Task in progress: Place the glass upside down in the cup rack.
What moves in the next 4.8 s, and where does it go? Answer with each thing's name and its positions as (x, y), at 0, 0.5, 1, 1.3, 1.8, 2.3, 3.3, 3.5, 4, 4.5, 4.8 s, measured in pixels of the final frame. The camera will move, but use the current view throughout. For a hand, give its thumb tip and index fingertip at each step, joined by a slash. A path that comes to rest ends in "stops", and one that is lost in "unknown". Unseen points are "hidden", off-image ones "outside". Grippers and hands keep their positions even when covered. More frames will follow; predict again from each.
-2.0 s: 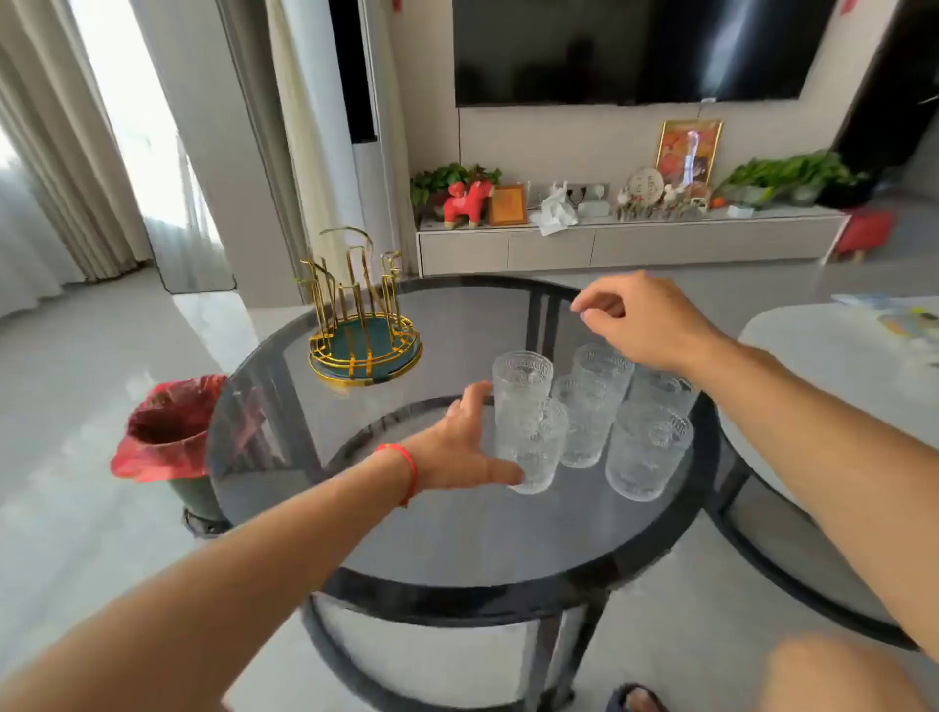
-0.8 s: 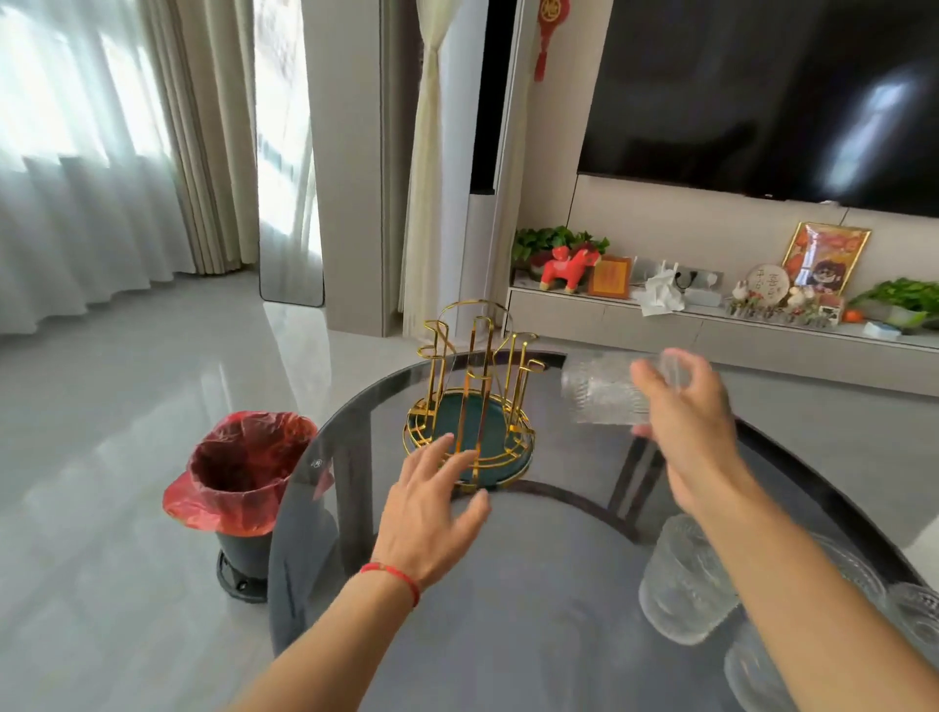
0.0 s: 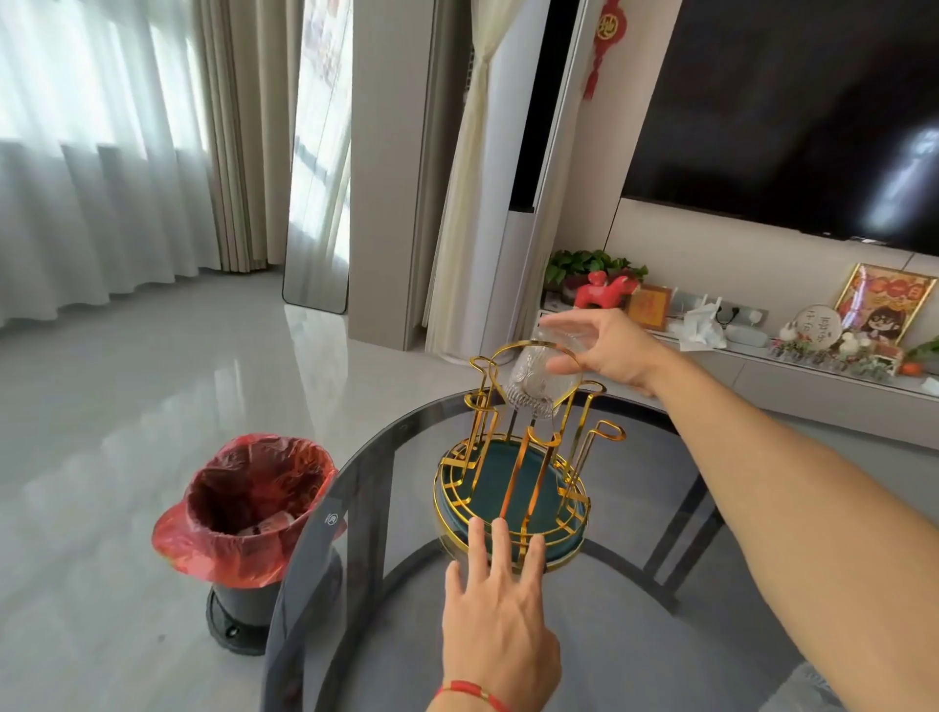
clear ribbed glass: (804, 693) (804, 693) (804, 693) outside (680, 650) (684, 593) (487, 332) (483, 362) (474, 392) stops
left hand: (538, 614)/(540, 520) (542, 621)/(538, 524) outside/(702, 624) outside/(805, 638) (760, 681)/(649, 581) (603, 566)/(589, 546) (551, 608)/(541, 520) (546, 614)/(542, 521) (538, 615)/(537, 521) (538, 618)/(536, 522) (548, 628)/(534, 529)
right hand: (546, 369)/(541, 320) (559, 400)/(540, 339) (883, 570)/(844, 542) outside outside/(801, 683) (759, 624)/(725, 587) (472, 308)/(504, 278) (463, 342)/(490, 309) (465, 379)/(484, 341) (499, 376)/(492, 335) (601, 501)/(591, 439)

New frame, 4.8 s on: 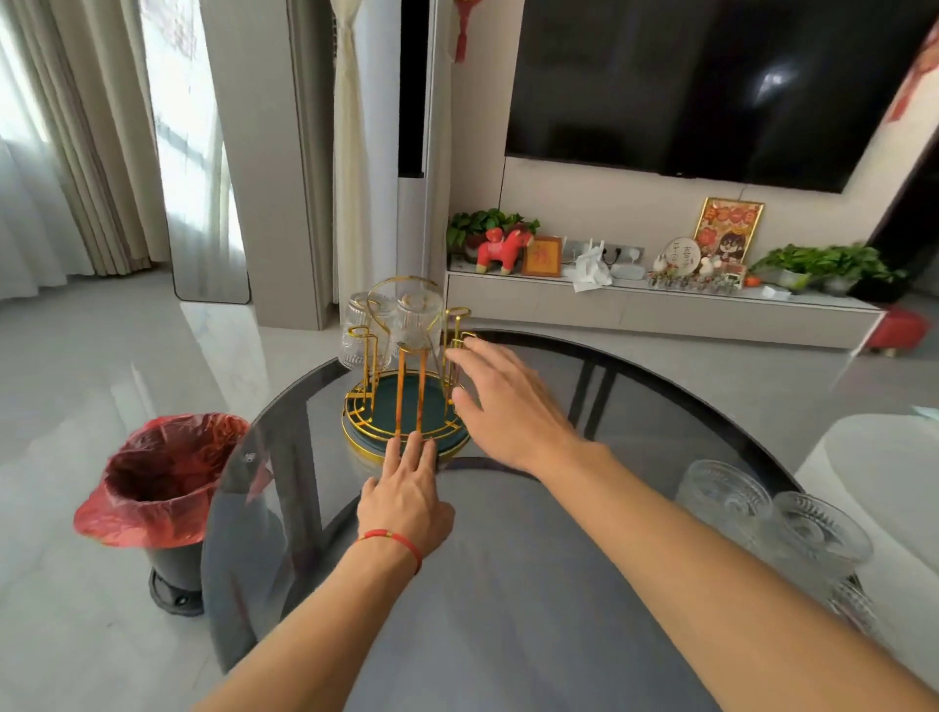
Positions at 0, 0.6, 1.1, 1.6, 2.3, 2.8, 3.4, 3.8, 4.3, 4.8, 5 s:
clear ribbed glass: hidden (738, 593) (674, 590) (541, 497) (546, 363) (494, 300) (467, 334) (461, 346) (465, 339) stops
clear ribbed glass: (720, 501) (720, 501) (720, 501) (720, 501) (720, 501) (720, 501) (720, 501) (720, 501) (720, 501) (681, 520) (666, 521)
left hand: (447, 497)/(430, 430) (741, 636)/(684, 503) (693, 621)/(647, 514) (550, 479)/(500, 458) (468, 492)/(450, 433) (469, 486)/(440, 425) (471, 488)/(441, 424) (470, 489)/(440, 425) (493, 496)/(452, 437) (725, 558)/(693, 503) (772, 546)/(746, 483)
right hand: (459, 384)/(452, 344) (752, 510)/(727, 485) (748, 520)/(718, 505) (571, 478)/(542, 481) (562, 338)/(582, 330) (488, 257)/(514, 254) (448, 337)/(457, 295) (435, 334)/(443, 301) (514, 453)/(508, 410) (727, 489)/(704, 463) (774, 477)/(753, 452)

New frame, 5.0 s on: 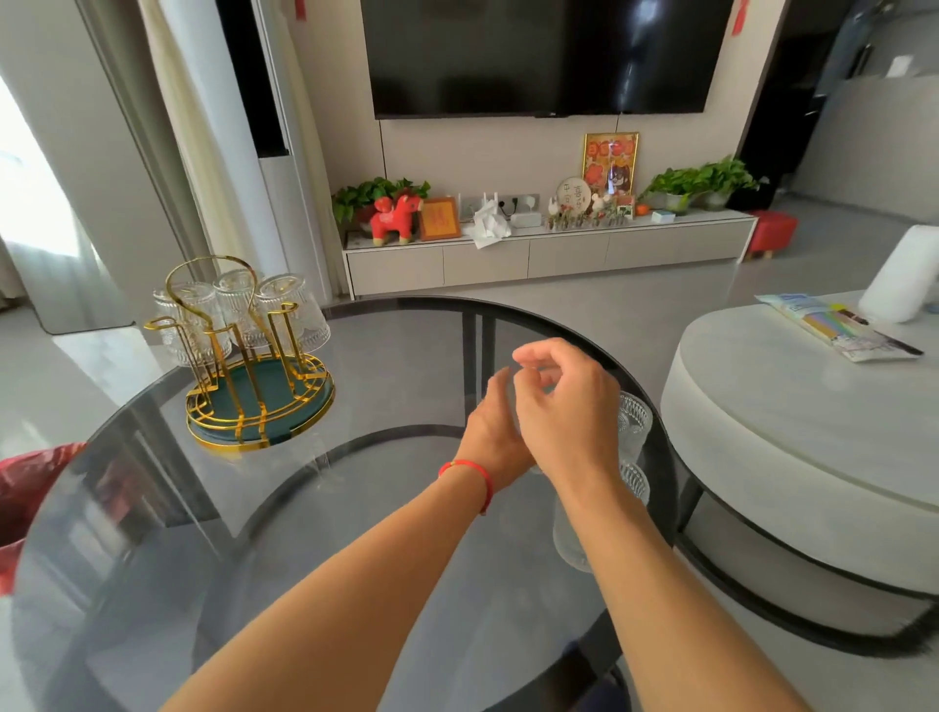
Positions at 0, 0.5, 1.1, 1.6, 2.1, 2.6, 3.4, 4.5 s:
clear ribbed glass: (479, 438) (445, 447) (375, 413) (242, 315) (169, 302) (175, 339) (177, 357) (177, 357)
left hand: (557, 435)/(542, 387) (462, 435)/(424, 409) (279, 409)/(280, 402) (300, 459)/(278, 404) (304, 452)/(279, 408) (305, 456)/(278, 408) (307, 452)/(276, 409) (642, 527)/(589, 446)
right hand: (532, 374)/(515, 357) (488, 395)/(478, 367) (404, 399)/(395, 401) (241, 285)/(277, 263) (140, 266)/(182, 231) (148, 307)/(183, 283) (227, 367)/(240, 316) (679, 440)/(655, 438)

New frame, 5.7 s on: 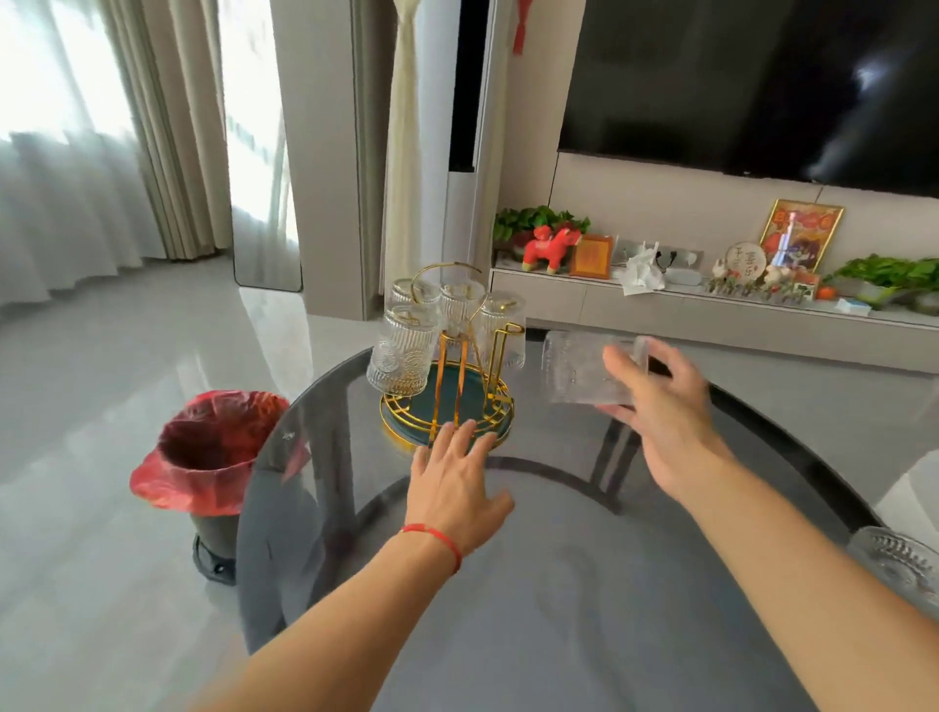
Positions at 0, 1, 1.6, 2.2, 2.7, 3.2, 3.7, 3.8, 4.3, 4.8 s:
clear ribbed glass: (593, 368) (497, 359) (503, 363) (503, 363) (503, 363) (503, 363) (503, 363) (503, 363) (503, 363) hidden
clear ribbed glass: (895, 568) (895, 568) (895, 568) (895, 568) (890, 601) (663, 537) (551, 455) (540, 429) (473, 317) (445, 363)
left hand: (509, 486)/(493, 424) (500, 491)/(476, 422) (502, 495)/(493, 432) (773, 652)/(742, 539) outside/(877, 524) (711, 547)/(636, 468) (513, 415)/(512, 412) (464, 413)/(488, 427) (483, 471)/(476, 451) (484, 481)/(471, 451)
right hand: (604, 350)/(630, 341) (478, 356)/(496, 317) (557, 454)/(564, 388) (938, 532)/(916, 507) outside (718, 518)/(697, 527) (582, 440)/(555, 448) (572, 410)/(564, 411) (464, 284)/(496, 253) (415, 341)/(439, 307)

